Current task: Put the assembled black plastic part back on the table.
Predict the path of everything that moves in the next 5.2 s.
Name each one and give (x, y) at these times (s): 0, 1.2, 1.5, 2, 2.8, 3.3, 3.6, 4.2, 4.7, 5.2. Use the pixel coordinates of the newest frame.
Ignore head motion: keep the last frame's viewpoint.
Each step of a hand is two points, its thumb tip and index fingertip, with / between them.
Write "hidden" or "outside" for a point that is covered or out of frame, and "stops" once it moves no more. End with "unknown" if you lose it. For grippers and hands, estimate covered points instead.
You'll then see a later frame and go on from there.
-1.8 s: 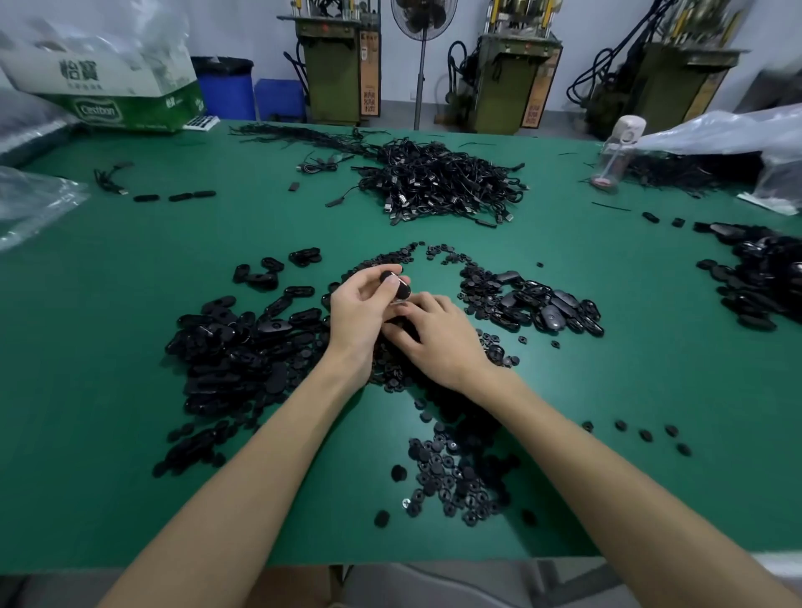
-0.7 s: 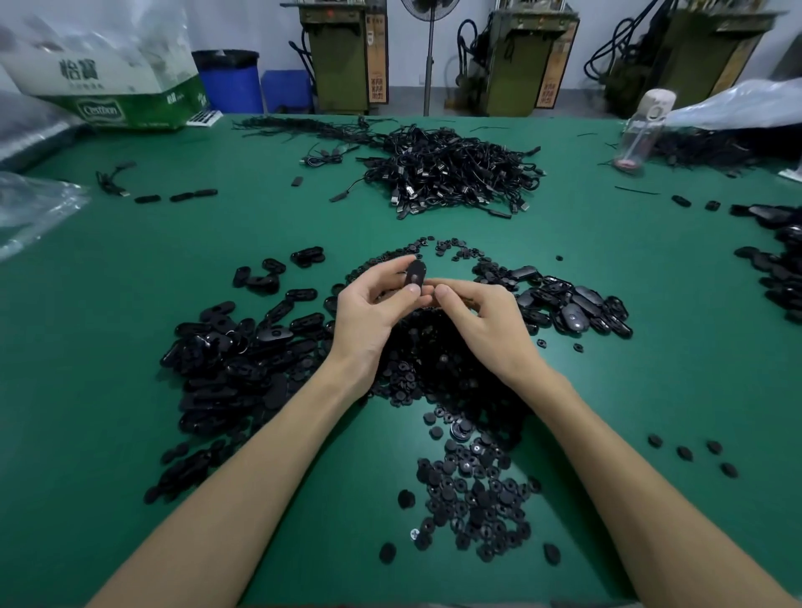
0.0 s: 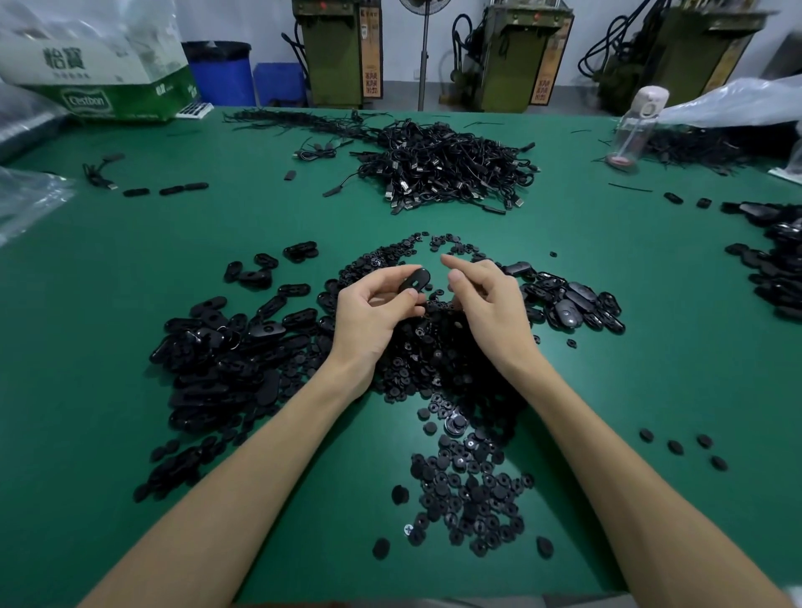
right hand: (455, 271)/(445, 253) (433, 290)/(433, 284) (435, 282)/(435, 278) (426, 285)/(426, 275) (426, 283)/(420, 270) (438, 288)/(433, 283) (437, 290)/(434, 285) (438, 290)/(438, 288) (434, 292)/(431, 290) (441, 284)/(436, 273)

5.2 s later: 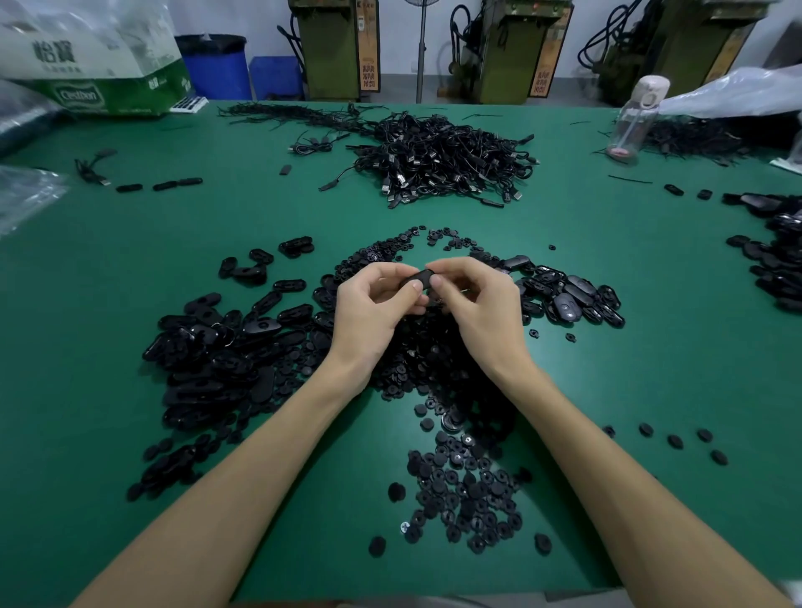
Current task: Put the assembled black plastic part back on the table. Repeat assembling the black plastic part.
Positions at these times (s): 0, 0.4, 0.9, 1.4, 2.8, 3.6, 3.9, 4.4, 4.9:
black oval plastic shell: (422, 278) (409, 285) (417, 282) (528, 250) hidden hidden hidden hidden hidden
black oval plastic shell: hidden hidden hidden hidden (403, 271) (406, 266) (400, 255) (415, 260) (406, 260)
left hand: (417, 288)/(413, 277) (411, 292)/(413, 279) (419, 283)/(417, 276) (348, 283)/(372, 259) (399, 273)/(399, 272) (390, 270)/(405, 250) (388, 263)/(396, 252) (407, 270)/(409, 256) (410, 274)/(395, 254)
right hand: (437, 279)/(432, 267) (428, 288)/(421, 276) (436, 279)/(419, 278) (517, 246)/(517, 230) (432, 274)/(423, 272) (436, 272)/(432, 268) (427, 274)/(429, 269) stops

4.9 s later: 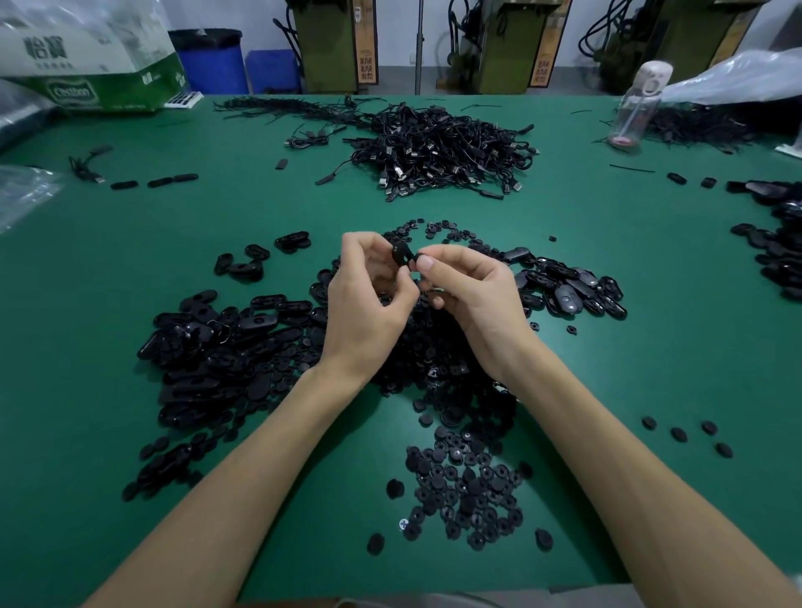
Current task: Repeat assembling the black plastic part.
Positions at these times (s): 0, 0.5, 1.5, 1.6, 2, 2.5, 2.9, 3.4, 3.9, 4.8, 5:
black oval plastic shell: (402, 253) (398, 253) (416, 263) (416, 263) (420, 261) (417, 264) (416, 261) (419, 268) (404, 274) (408, 272) (410, 271)
left hand: (406, 268)/(391, 247) (395, 263)/(392, 246) (418, 278)/(408, 261) (418, 278)/(409, 261) (413, 274)/(411, 263) (413, 274)/(411, 263) (411, 272)/(411, 259) (415, 277)/(409, 266) stops

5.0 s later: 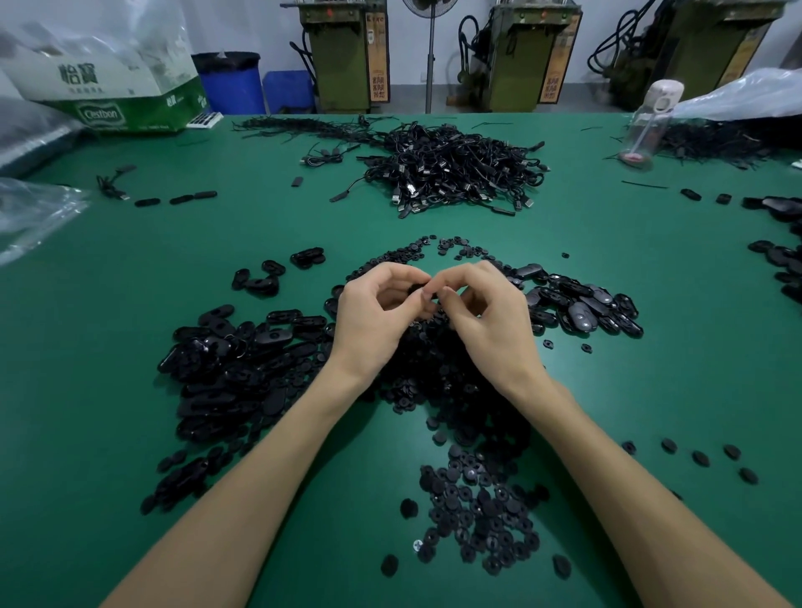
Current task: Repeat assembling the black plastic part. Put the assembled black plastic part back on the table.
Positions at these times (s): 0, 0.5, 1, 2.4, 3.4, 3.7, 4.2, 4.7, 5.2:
black oval plastic shell: (422, 290) (534, 254) hidden hidden hidden hidden hidden hidden hidden
left hand: (427, 295)/(424, 285) (315, 313)/(320, 272) (289, 320)/(298, 296) (428, 288)/(431, 286) (427, 299)/(432, 291) (425, 297)/(432, 286) (425, 290)/(434, 283) (411, 282)/(428, 274) (372, 266)/(398, 248)
right hand: (446, 295)/(431, 296) (540, 253)/(532, 238) (415, 318)/(424, 294) (435, 290)/(431, 299) (438, 284)/(436, 293) (438, 291)/(440, 288) (436, 295)/(440, 288) (446, 291)/(446, 279) (435, 296)/(430, 280)

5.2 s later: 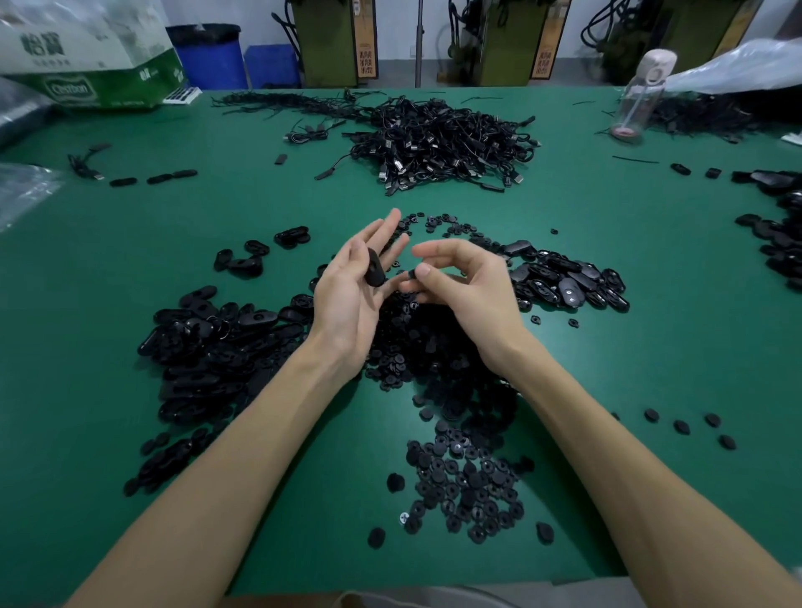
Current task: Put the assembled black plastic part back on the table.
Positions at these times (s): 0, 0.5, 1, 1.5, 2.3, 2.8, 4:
black oval plastic shell: (373, 267) (391, 269) (421, 269) stops
left hand: (357, 242)/(384, 223) (376, 238)/(401, 217) (409, 265)/(423, 258) (417, 267)/(423, 272) (411, 259)/(414, 266) (411, 261)/(414, 262) (410, 278)/(418, 260)
right hand: (422, 271)/(417, 256) (412, 274)/(405, 262) (436, 261)/(428, 252) (438, 260)/(437, 242) (425, 263)/(427, 251) (423, 266)/(425, 254) (431, 273)/(437, 262)

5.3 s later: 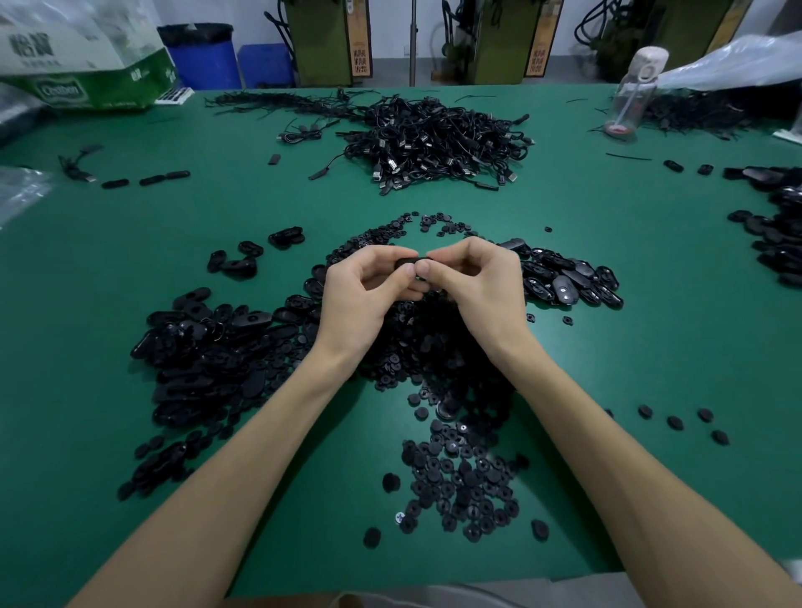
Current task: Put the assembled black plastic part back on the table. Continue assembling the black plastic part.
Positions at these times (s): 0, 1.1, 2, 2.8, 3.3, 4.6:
left hand: (410, 270)/(409, 260) (400, 276)/(407, 264) (291, 286)/(265, 279) (301, 283)/(282, 282) (300, 285)/(295, 268) (399, 265)/(399, 254)
right hand: (418, 266)/(430, 262) (420, 272)/(422, 268) (530, 237)/(535, 224) (404, 299)/(404, 292) (418, 286)/(409, 279) (426, 283)/(419, 273)

